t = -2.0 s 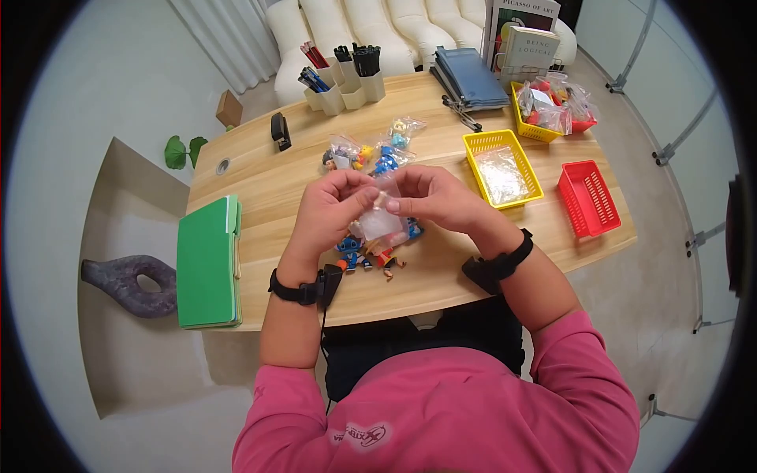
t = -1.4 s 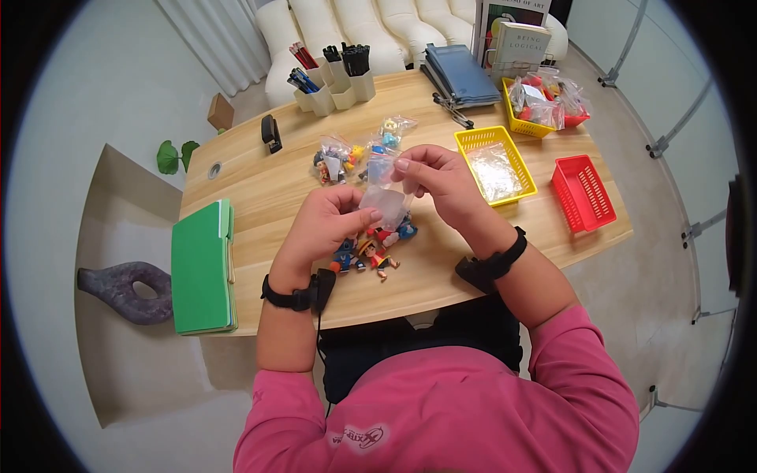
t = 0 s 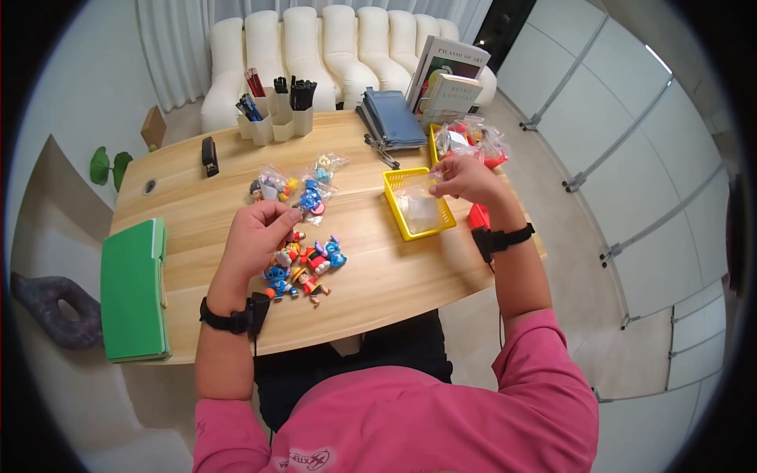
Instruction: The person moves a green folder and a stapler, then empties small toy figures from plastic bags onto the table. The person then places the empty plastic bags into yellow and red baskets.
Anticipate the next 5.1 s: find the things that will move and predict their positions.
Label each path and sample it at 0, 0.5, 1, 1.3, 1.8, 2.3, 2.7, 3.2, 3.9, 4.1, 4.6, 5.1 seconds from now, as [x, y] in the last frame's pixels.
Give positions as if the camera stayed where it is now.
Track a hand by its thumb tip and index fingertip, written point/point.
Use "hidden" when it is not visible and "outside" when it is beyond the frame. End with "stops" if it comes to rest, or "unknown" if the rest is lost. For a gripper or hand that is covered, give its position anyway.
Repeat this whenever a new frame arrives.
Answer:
clear plastic zip bag: [313, 196] [313, 196] [313, 196] [312, 198] [318, 191] [320, 229] [322, 229] [312, 216] [309, 203] [316, 198] [319, 211] [320, 201]
blue toy figure with red shield: [311, 199] [311, 199] [311, 199] [310, 200] [316, 195] [320, 237] [321, 239] [312, 220] [310, 204] [319, 203] [328, 211] [331, 201]
left hand: [298, 211]/[298, 220] [290, 208]/[292, 217] [284, 204]/[286, 213] [282, 203]/[284, 213] [283, 204]/[283, 215] [296, 221]/[303, 220] [293, 213]/[301, 213] [299, 216]/[301, 213] [280, 204]/[283, 196] [285, 209]/[295, 197] [297, 217]/[314, 217] [289, 200]/[298, 214]
right hand: [432, 188]/[433, 176] [417, 215]/[419, 200] [307, 213]/[326, 211] [317, 214]/[329, 213] [323, 194]/[334, 191] [321, 215]/[324, 210] [315, 224]/[310, 213] [308, 227]/[327, 230] [316, 218]/[313, 200] [327, 208]/[323, 193] [330, 200]/[320, 199] [333, 191]/[325, 191]

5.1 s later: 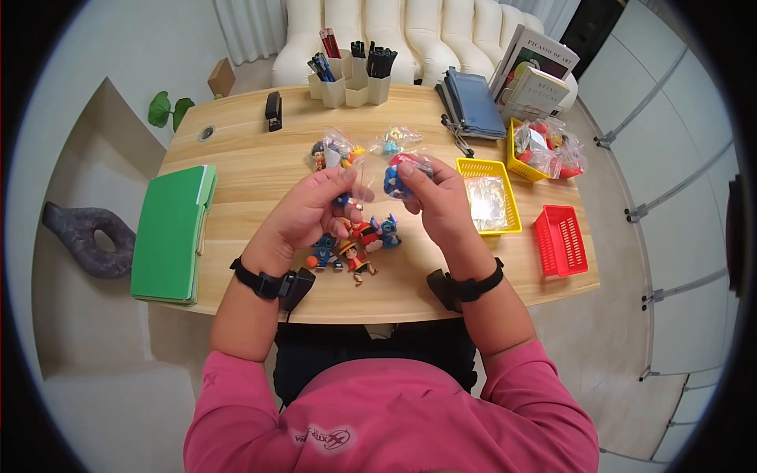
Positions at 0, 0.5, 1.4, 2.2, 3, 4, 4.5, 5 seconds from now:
clear plastic zip bag: [384, 176] [383, 178] [367, 173] [405, 139] [361, 175] [379, 204] [412, 158] [488, 194]
blue toy figure with red shield: [397, 179] [398, 182] [366, 173] hidden [354, 228] stops
left hand: [350, 169]/[358, 186] [361, 194]/[370, 183] [352, 176]/[359, 167] [360, 220]/[363, 208] [345, 165]/[345, 175] [367, 214]/[363, 215] [375, 229]/[376, 226] [368, 213]/[368, 212]
right hand: [401, 168]/[393, 167] [409, 161]/[401, 160] [394, 172]/[389, 174] [438, 146]/[435, 149] [390, 180]/[384, 170] [402, 168]/[395, 171] [446, 147]/[435, 148] [507, 163]/[507, 172]

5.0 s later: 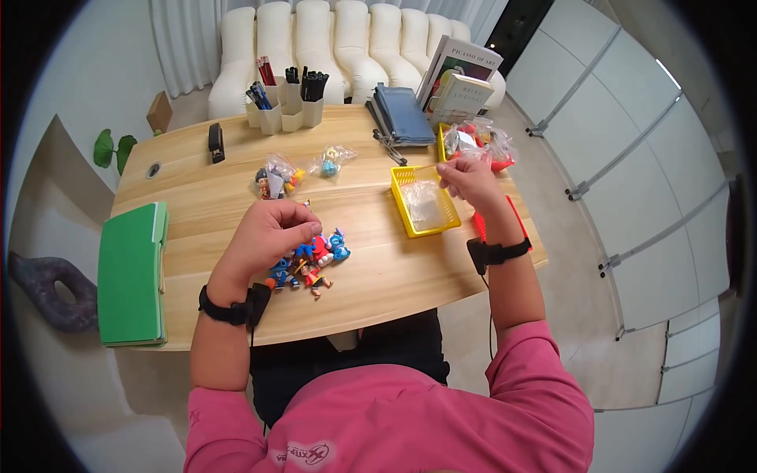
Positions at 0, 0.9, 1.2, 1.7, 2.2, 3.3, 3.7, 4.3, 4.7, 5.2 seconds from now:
clear plastic bag with white label: [273, 186] [273, 186] [273, 188] [272, 184] [279, 212] [324, 194] [326, 192] [318, 186] [360, 139] [320, 171]
black and gray toy figure: [264, 188] [269, 192] [270, 193] [273, 191] [284, 222] [326, 196] [317, 197] [290, 183] [298, 216] [297, 224]
left hand: [317, 228]/[317, 227] [262, 179]/[265, 186] [258, 182]/[256, 183] [258, 181]/[254, 182] [276, 186]/[280, 178] [294, 190]/[293, 195] [304, 203]/[306, 192] [272, 184]/[277, 182] [282, 214]/[282, 213] [301, 213]/[293, 198]
right hand: [439, 165]/[440, 174] [424, 196]/[433, 189] [297, 196]/[310, 192] [290, 164]/[297, 162] [293, 189]/[296, 179] [348, 186]/[334, 185] [338, 190]/[331, 188] [343, 193]/[339, 184] [368, 169]/[368, 166] [337, 202]/[344, 194]

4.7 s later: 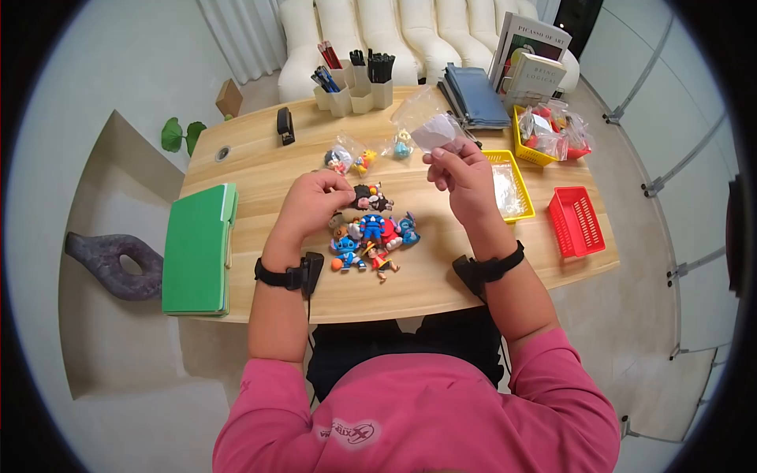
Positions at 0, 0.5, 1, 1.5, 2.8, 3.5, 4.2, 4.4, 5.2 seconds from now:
clear plastic bag with white label: [427, 122] [386, 155] [374, 198] [365, 199] [487, 197] [493, 179] stops
clear plastic zip bag: [363, 157] [363, 157] [363, 157] [363, 157] [363, 157] [363, 157] [378, 163] [390, 194] [389, 183]
yellow bear toy figure: [364, 160] [364, 160] [364, 160] [364, 160] [364, 160] [364, 160] [378, 172] [390, 207] [410, 183]
left hand: [350, 196]/[351, 196] [367, 197]/[361, 180] [359, 179]/[359, 184] [346, 164]/[350, 169] [329, 156]/[333, 173] [324, 155]/[328, 173] [331, 159]/[331, 167] [371, 194]/[377, 181] [357, 181]/[358, 193]
right hand: [437, 152]/[438, 149] [404, 186]/[412, 178] [394, 197]/[391, 189] [385, 206]/[387, 200] [492, 223]/[491, 211] [445, 153]/[454, 151] [393, 169]/[391, 167] [401, 198]/[395, 194] [418, 188]/[410, 178]

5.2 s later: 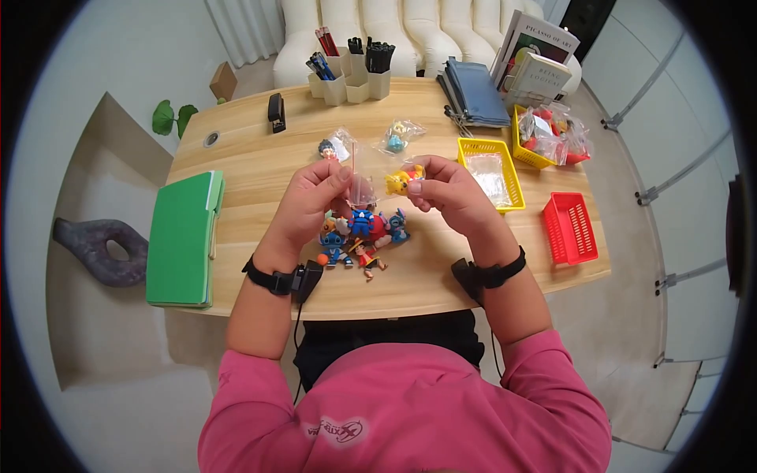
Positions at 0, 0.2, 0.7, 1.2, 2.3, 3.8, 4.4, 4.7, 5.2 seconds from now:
clear plastic zip bag: [381, 179] [382, 178] [382, 181] [375, 186] [396, 174] [385, 212] [375, 206] [372, 206] [388, 205]
yellow bear toy figure: [403, 180] [403, 181] [403, 183] [392, 189] [356, 177] [360, 198] stops
left hand: [348, 176]/[348, 188] [349, 170]/[352, 165] [354, 186]/[357, 178] [370, 192]/[374, 186] [339, 168]/[343, 165] [364, 181]/[365, 186] [358, 179]/[359, 179] [348, 169]/[350, 169] [356, 176]/[361, 176]
right hand: [411, 187]/[404, 175] [411, 187]/[403, 175] [413, 191]/[402, 175] [398, 204]/[392, 180] [425, 180]/[420, 160] [400, 202]/[393, 192] [401, 225]/[393, 204] [403, 209]/[402, 202] [411, 206]/[409, 203]

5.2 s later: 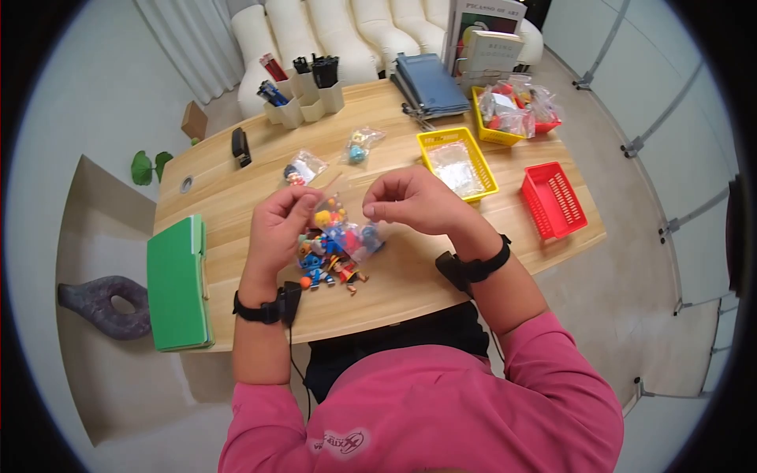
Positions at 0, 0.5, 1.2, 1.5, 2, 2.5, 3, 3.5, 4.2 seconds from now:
clear plastic zip bag: [349, 220] [452, 167] [442, 168] [451, 169] stops
bagged black-haired toy figure in red: [302, 170] [302, 170] [302, 170] [302, 170] [301, 176] [303, 154] [370, 172] [344, 212] [346, 202]
left hand: [313, 198]/[320, 197] [311, 196]/[318, 195] [302, 190]/[308, 190] [273, 182]/[273, 178] [296, 196]/[299, 185] [299, 194]/[299, 160] [331, 230]/[342, 207] [328, 216]/[322, 193] [321, 208]/[321, 211]
right hand: [372, 216]/[371, 213] [468, 156]/[473, 160] [446, 176]/[449, 166] [443, 138]/[443, 137] [367, 204]/[366, 206] [369, 199]/[364, 206] [365, 200]/[368, 207] [357, 235]/[356, 238] [360, 218]/[355, 217]

